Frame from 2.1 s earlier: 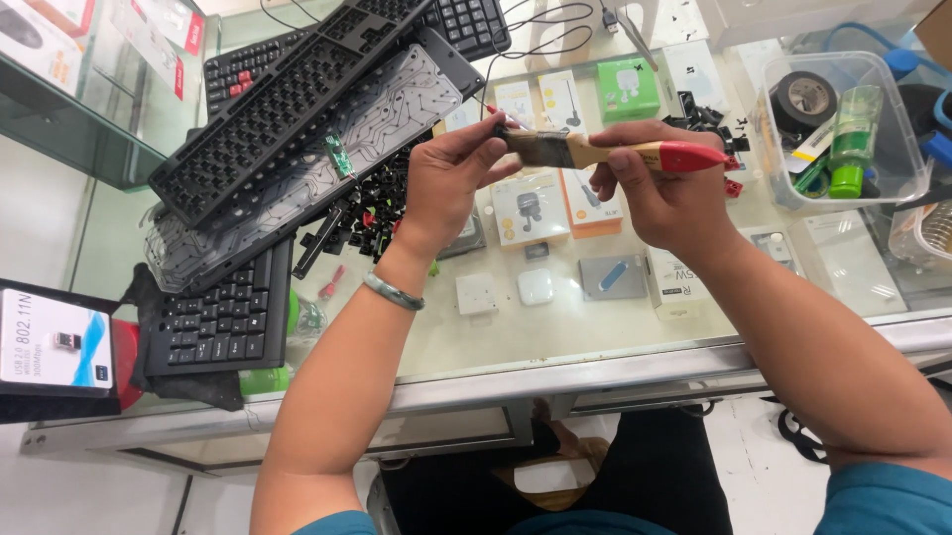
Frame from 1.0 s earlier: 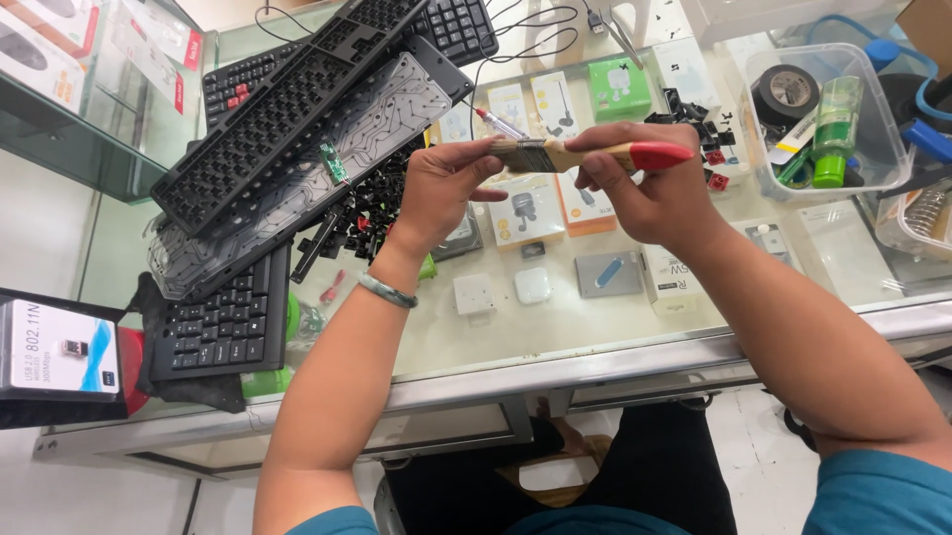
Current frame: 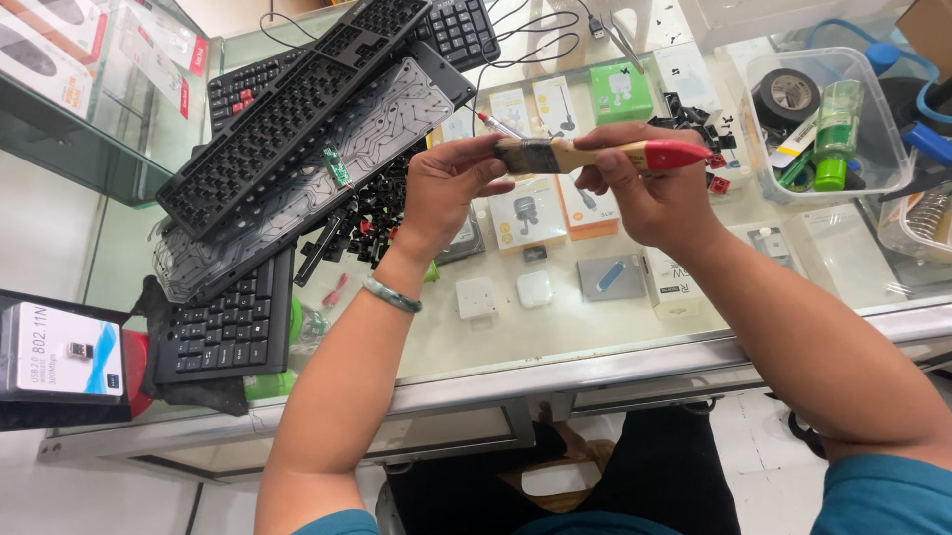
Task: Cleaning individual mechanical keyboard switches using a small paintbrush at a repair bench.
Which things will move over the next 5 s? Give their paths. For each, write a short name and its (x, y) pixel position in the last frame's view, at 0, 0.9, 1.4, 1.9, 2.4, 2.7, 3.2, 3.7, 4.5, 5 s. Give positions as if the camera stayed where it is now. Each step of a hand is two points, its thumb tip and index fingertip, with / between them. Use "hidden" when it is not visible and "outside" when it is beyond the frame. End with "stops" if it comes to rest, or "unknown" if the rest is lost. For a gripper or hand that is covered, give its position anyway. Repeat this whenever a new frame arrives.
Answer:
wooden paintbrush with red-tipped handle: (599, 155) (579, 167) (597, 139) (587, 169) (604, 128) (598, 123) (706, 74) (653, 89) (590, 157) (561, 180)
small black keycap: (501, 150) (496, 140) (495, 139) (496, 136) (538, 174) (538, 175) hidden hidden hidden hidden
left hand: (504, 161)/(500, 135) (493, 148)/(494, 126) (487, 144)/(493, 124) (487, 143)/(490, 124) (541, 189)/(540, 166) (541, 181)/(543, 165) (345, 192)/(341, 206) (415, 244)/(428, 236) (473, 178)/(479, 145) (485, 170)/(489, 132)
right hand: (599, 153)/(575, 150) (586, 177)/(564, 159) (595, 155)/(580, 123) (582, 173)/(559, 163) (547, 178)/(578, 157) (544, 176)/(575, 155) (709, 134)/(705, 111) (606, 112)/(613, 97) (586, 174)/(572, 145) (549, 198)/(536, 176)

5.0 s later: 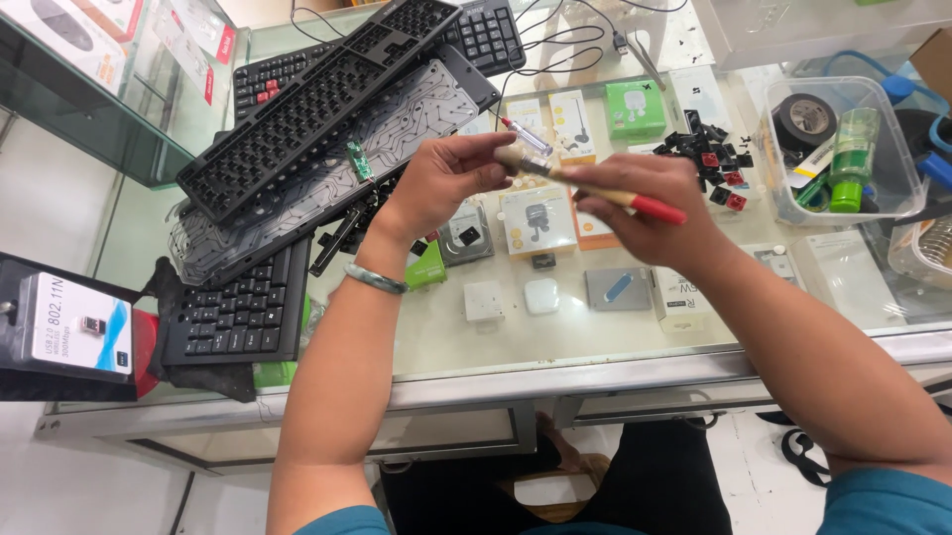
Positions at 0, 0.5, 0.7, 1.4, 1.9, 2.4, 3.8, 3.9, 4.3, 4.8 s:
wooden paintbrush with red-tipped handle: (591, 184) (603, 170) (590, 182) (610, 172) (614, 176) (592, 186) (613, 174) (625, 178) (620, 183) (595, 182)
left hand: (511, 172)/(516, 136) (515, 185)/(518, 135) (515, 180)/(506, 111) (511, 173)/(502, 110) (510, 166)/(494, 96) (513, 171)/(498, 98) (526, 183)/(511, 103) (521, 180)/(505, 104) (527, 181)/(516, 117) (528, 177)/(514, 107)
right hand: (577, 201)/(565, 179) (597, 177)/(583, 156) (584, 198)/(567, 174) (606, 179)/(589, 161) (612, 177)/(593, 162) (582, 201)/(568, 176) (605, 174)/(593, 161) (606, 174)/(601, 166) (607, 185)/(597, 178) (585, 192)/(581, 171)

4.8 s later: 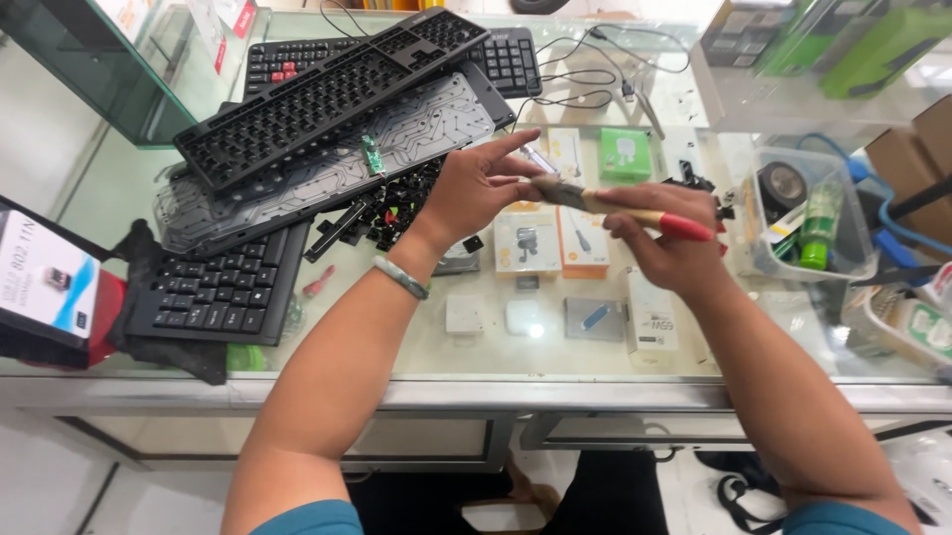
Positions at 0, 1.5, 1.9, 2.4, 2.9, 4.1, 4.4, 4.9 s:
wooden paintbrush with red-tipped handle: (613, 208) (548, 224) (578, 196) (658, 152) (632, 172) (653, 176) (679, 150) (656, 150)
small black keycap: (530, 183) (519, 279) (563, 234) (609, 189) (584, 206) hidden hidden hidden
small black keycap: (473, 244) (473, 244) (496, 227) (530, 202) (569, 203) (548, 176) (551, 177) (569, 196)
left hand: (544, 196)/(540, 129) (462, 161)/(492, 160) (484, 262)/(476, 231) (536, 220)/(537, 197) (578, 224)/(584, 188) (552, 185)/(552, 163) (555, 186)/(556, 163) (574, 214)/(583, 179)
right hand: (604, 216)/(600, 197) (526, 293)/(532, 270) (569, 254)/(567, 243) (612, 189)/(618, 174) (592, 210)/(607, 187) (662, 167)/(637, 162) (673, 156)/(661, 132) (612, 202)/(625, 183)

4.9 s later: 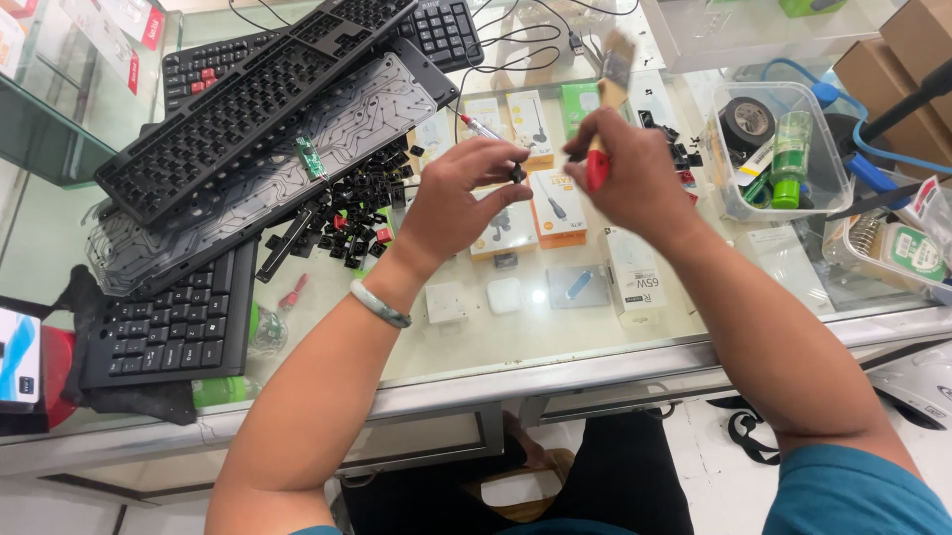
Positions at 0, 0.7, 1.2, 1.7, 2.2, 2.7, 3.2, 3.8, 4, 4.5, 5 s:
wooden paintbrush with red-tipped handle: (607, 107) (579, 153) (581, 151) (589, 149) (585, 158) (589, 140) (571, 162) (588, 156) (579, 162) (589, 161) (600, 155)
small black keycap: (518, 172) (485, 140) (480, 147) (486, 145) (488, 143) (491, 139) (489, 160) (493, 149) stops
left hand: (527, 191)/(530, 152) (484, 143)/(487, 125) (475, 139)/(487, 130) (479, 136)/(489, 132) (483, 139)/(489, 130) (496, 150)/(490, 124) (503, 162)/(492, 125) (491, 158)/(482, 114) (494, 163)/(488, 111) (487, 159)/(475, 108) (492, 163)/(477, 107)
right hand: (570, 169)/(579, 147) (585, 187)/(570, 121) (596, 137)/(561, 136) (605, 144)/(566, 133) (594, 146)/(566, 146) (605, 142)/(569, 129) (563, 169)/(555, 152) (574, 155)/(566, 138) (567, 161)/(560, 147) (571, 159)/(567, 140) (582, 158)/(573, 135)

